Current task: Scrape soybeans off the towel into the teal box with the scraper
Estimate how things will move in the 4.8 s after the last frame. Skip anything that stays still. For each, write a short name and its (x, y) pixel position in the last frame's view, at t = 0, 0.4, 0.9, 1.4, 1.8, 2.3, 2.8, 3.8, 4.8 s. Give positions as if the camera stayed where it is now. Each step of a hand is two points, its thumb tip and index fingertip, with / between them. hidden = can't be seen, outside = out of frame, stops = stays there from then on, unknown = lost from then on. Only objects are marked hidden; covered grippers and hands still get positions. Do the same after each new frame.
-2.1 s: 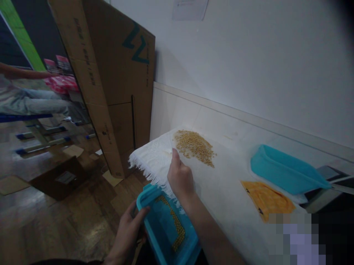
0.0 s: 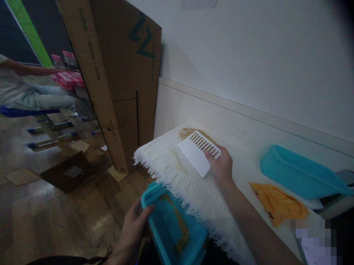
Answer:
white slotted plastic scraper: (199, 152) (204, 154) (188, 158) (193, 143) (196, 158) (178, 149) (191, 148) (228, 160) (214, 155)
right hand: (205, 151)/(211, 145) (210, 154)/(217, 149) (195, 156)/(199, 149) (197, 142)/(203, 136) (206, 164)/(203, 157) (187, 160)/(184, 150) (198, 151)/(199, 144) (237, 161)/(242, 156) (224, 156)/(229, 152)

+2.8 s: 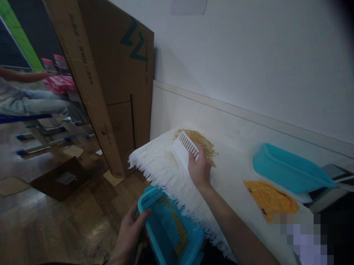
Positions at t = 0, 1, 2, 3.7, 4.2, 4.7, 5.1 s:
white slotted plastic scraper: (185, 149) (221, 160) (209, 156) (215, 153) (214, 150) (206, 151) (208, 157)
small batch of soybeans: (208, 152) (208, 152) hidden (209, 161) (207, 166) stops
right hand: (192, 153)/(193, 146) (230, 160)/(235, 156) (218, 156)/(222, 152) (225, 156)/(226, 156) (223, 153)/(224, 152) (216, 154)/(215, 155) (219, 160)/(220, 162)

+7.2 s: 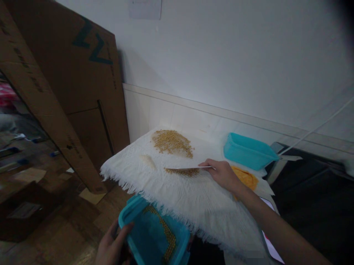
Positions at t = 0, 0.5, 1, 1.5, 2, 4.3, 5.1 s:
white slotted plastic scraper: (188, 169) (211, 170) (208, 180) (208, 184) (208, 196) (208, 225) (211, 205)
teal box with clip handles: (154, 233) (155, 235) (156, 236) (158, 237) stops
right hand: (205, 166)/(199, 168) (221, 175)/(219, 172) (217, 187)/(211, 186) (218, 194)/(212, 192) (219, 214)/(211, 210) (228, 235)/(215, 227) (225, 215)/(218, 210)

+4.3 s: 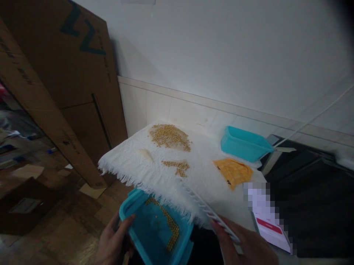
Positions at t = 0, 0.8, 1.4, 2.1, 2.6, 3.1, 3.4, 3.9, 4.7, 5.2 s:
white slotted plastic scraper: (204, 212) (206, 194) (193, 219) (209, 191) (209, 194) (203, 197) (191, 215) (200, 182) (199, 181) (198, 179)
right hand: (221, 221)/(210, 214) (219, 203)/(213, 199) (215, 225)/(200, 222) (225, 200)/(217, 197) (222, 204)/(216, 200) (216, 205)/(208, 204) (211, 222)/(199, 218) (213, 184)/(207, 186) (211, 181)/(206, 184) (210, 178)/(203, 181)

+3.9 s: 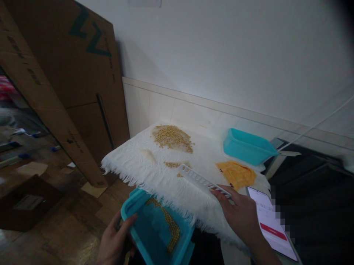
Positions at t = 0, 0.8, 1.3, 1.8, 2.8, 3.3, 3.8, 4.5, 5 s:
white slotted plastic scraper: (204, 184) (202, 183) (201, 181) (201, 183) (200, 176) (200, 176) (199, 180) (202, 186) (202, 174)
right hand: (216, 187)/(210, 189) (215, 184)/(209, 186) (213, 180)/(206, 183) (211, 181)/(206, 184) (214, 181)/(209, 182) (213, 181)/(208, 182) (210, 182)/(205, 184) (214, 189)/(209, 192) (213, 180)/(209, 182)

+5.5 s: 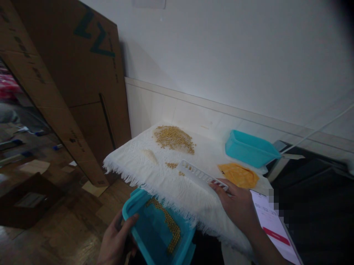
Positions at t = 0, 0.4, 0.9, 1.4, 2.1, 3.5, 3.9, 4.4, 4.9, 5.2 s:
white slotted plastic scraper: (201, 176) (200, 200) (208, 183) (213, 183) (215, 184) (194, 213) (216, 180) (218, 186) stops
right hand: (213, 181)/(209, 185) (211, 198)/(203, 200) (222, 190)/(216, 191) (226, 188)/(222, 190) (229, 189)/(225, 189) (212, 216)/(202, 214) (229, 186)/(226, 187) (231, 196)/(226, 195) (233, 199)/(230, 197) (234, 199)/(230, 196)

